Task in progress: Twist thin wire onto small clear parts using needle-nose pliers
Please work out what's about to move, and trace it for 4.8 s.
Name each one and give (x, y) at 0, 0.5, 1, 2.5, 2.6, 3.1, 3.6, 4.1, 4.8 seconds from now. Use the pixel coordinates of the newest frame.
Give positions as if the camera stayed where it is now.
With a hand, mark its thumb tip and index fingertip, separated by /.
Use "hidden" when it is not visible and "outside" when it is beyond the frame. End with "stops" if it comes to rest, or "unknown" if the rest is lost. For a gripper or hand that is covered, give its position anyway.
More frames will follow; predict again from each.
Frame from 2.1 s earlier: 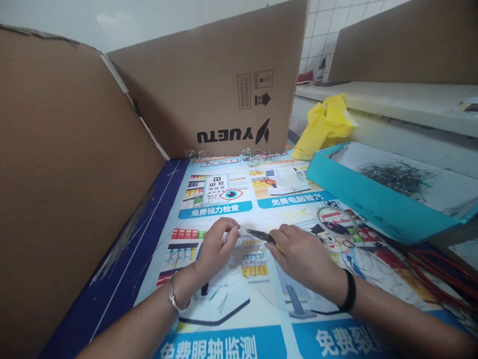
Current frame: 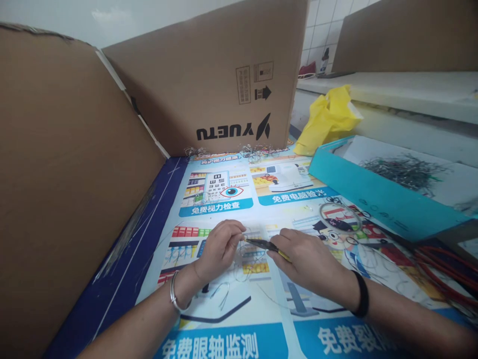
yellow-handled needle-nose pliers: (269, 246) (268, 246) (269, 246) (270, 241) (265, 254) (216, 278) (260, 264) (236, 286) (277, 269)
thin wire bundle with small clear parts: (243, 247) (244, 248) (245, 248) (226, 225) (216, 222) (205, 223) (219, 225) (226, 231) (231, 233)
left hand: (241, 234)/(246, 239) (242, 236)/(246, 241) (241, 237)/(246, 241) (215, 209)/(219, 213) (205, 202)/(209, 205) (194, 197)/(198, 199) (210, 206)/(212, 210) (218, 214)/(222, 218) (223, 219)/(227, 221)
right hand: (273, 251)/(277, 251) (273, 249)/(277, 250) (273, 250)/(277, 252) (270, 247)/(274, 245) (267, 259)/(268, 254) (221, 274)/(223, 278) (272, 265)/(270, 268) (246, 281)/(246, 286) (286, 272)/(284, 269)

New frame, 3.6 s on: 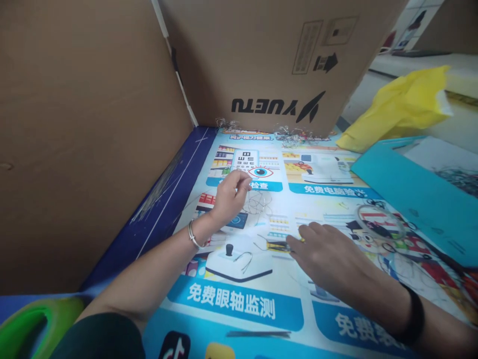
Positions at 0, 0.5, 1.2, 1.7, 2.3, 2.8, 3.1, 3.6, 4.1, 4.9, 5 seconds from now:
yellow-handled needle-nose pliers: (288, 245) (262, 258) (307, 254) (294, 242) (284, 243) (301, 239) (302, 229) stops
thin wire bundle with small clear parts: (255, 199) (261, 207) (265, 210) (262, 208) (264, 209) (269, 216) (268, 217) (268, 214) (268, 219) stops
left hand: (249, 180)/(251, 184) (255, 190)/(258, 193) (258, 195)/(263, 198) (257, 191)/(260, 193) (259, 194)/(262, 201) (268, 202)/(270, 207) (268, 202)/(269, 206) (268, 198)/(266, 203) (267, 206)/(268, 210) (265, 204)/(266, 196) (265, 206)/(267, 198)
right hand: (301, 249)/(298, 251) (273, 257)/(272, 260) (317, 258)/(314, 255) (298, 245)/(302, 246) (295, 246)/(294, 247) (306, 241)/(302, 238) (307, 234)/(304, 230) (306, 233)/(303, 229) (307, 233)/(304, 227) (307, 233)/(303, 230) (307, 234)/(304, 233)

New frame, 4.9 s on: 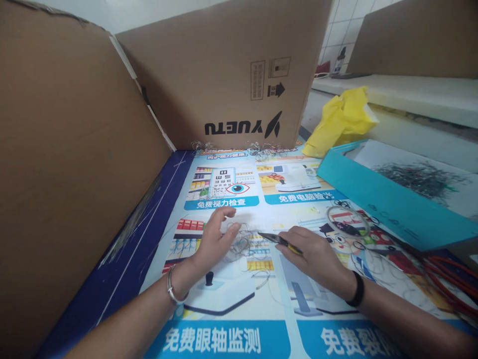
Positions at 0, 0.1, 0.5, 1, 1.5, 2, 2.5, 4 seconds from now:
yellow-handled needle-nose pliers: (279, 239) (278, 242) (276, 248) (272, 249) (276, 252) (277, 252) (275, 261) (270, 258)
thin wire bundle with small clear parts: (242, 240) (241, 240) (255, 251) (250, 243) (248, 245) (253, 249) (251, 248) (253, 244)
left hand: (236, 223)/(237, 214) (234, 226)/(235, 217) (259, 249)/(256, 239) (264, 249)/(255, 252) (241, 233)/(247, 240) (248, 242)/(254, 249) (241, 231)/(245, 238) (244, 236)/(244, 245)
right hand: (281, 245)/(279, 242) (280, 247)/(279, 246) (276, 255)/(275, 257) (277, 254)/(275, 250) (277, 256)/(277, 253) (278, 257)/(277, 253) (274, 267)/(288, 279) (270, 265)/(281, 284)

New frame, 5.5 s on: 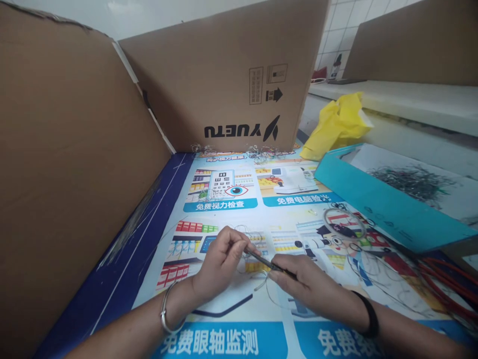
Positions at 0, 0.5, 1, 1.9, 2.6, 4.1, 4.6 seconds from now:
left hand: (244, 240)/(246, 247) (240, 236)/(242, 245) (242, 237)/(242, 245) (246, 242)/(247, 245) (252, 245)/(247, 245) (248, 247)/(252, 255) (242, 250)/(245, 259)
right hand: (269, 271)/(285, 283) (268, 274)/(283, 293) (265, 275)/(281, 294) (268, 269)/(283, 288) stops

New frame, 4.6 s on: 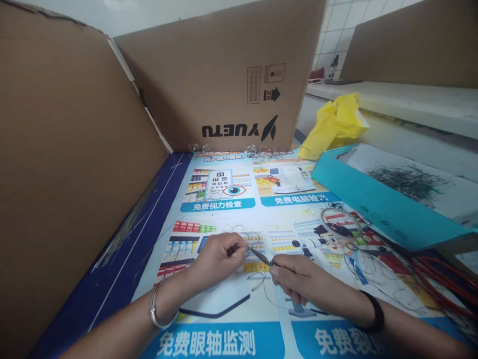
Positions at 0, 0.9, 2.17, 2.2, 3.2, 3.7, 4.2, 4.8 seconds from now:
right hand: (268, 267)/(279, 285) (271, 271)/(288, 283) (274, 271)/(289, 285) (274, 271)/(290, 285) (272, 267)/(286, 283) (270, 268)/(285, 284) (269, 273)/(287, 284) (267, 271)/(278, 282)

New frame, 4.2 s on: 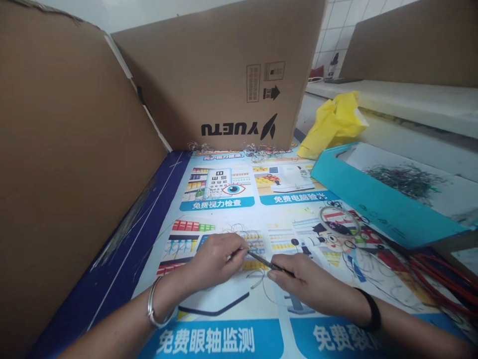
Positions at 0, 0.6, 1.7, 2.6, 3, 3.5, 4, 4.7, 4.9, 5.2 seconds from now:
yellow-handled needle-nose pliers: (270, 265) (268, 265) (263, 254) (268, 259) (269, 259) (268, 263) (272, 258) (266, 253) stops
thin wire bundle with small clear parts: (247, 248) (244, 246) (243, 238) (244, 245) (247, 243) (248, 243) (245, 241) stops
left hand: (243, 250)/(248, 257) (238, 240)/(238, 252) (240, 238)/(242, 249) (240, 246)/(244, 249) (244, 243)/(250, 243) (245, 242)/(250, 246) (240, 236)/(246, 240) (242, 240)/(249, 239) stops
right hand: (268, 271)/(286, 282) (266, 269)/(277, 280) (260, 259)/(264, 269) (265, 266)/(276, 274) (268, 265)/(279, 273) (269, 272)/(279, 278) (269, 266)/(284, 273) (265, 259)/(281, 272) stops

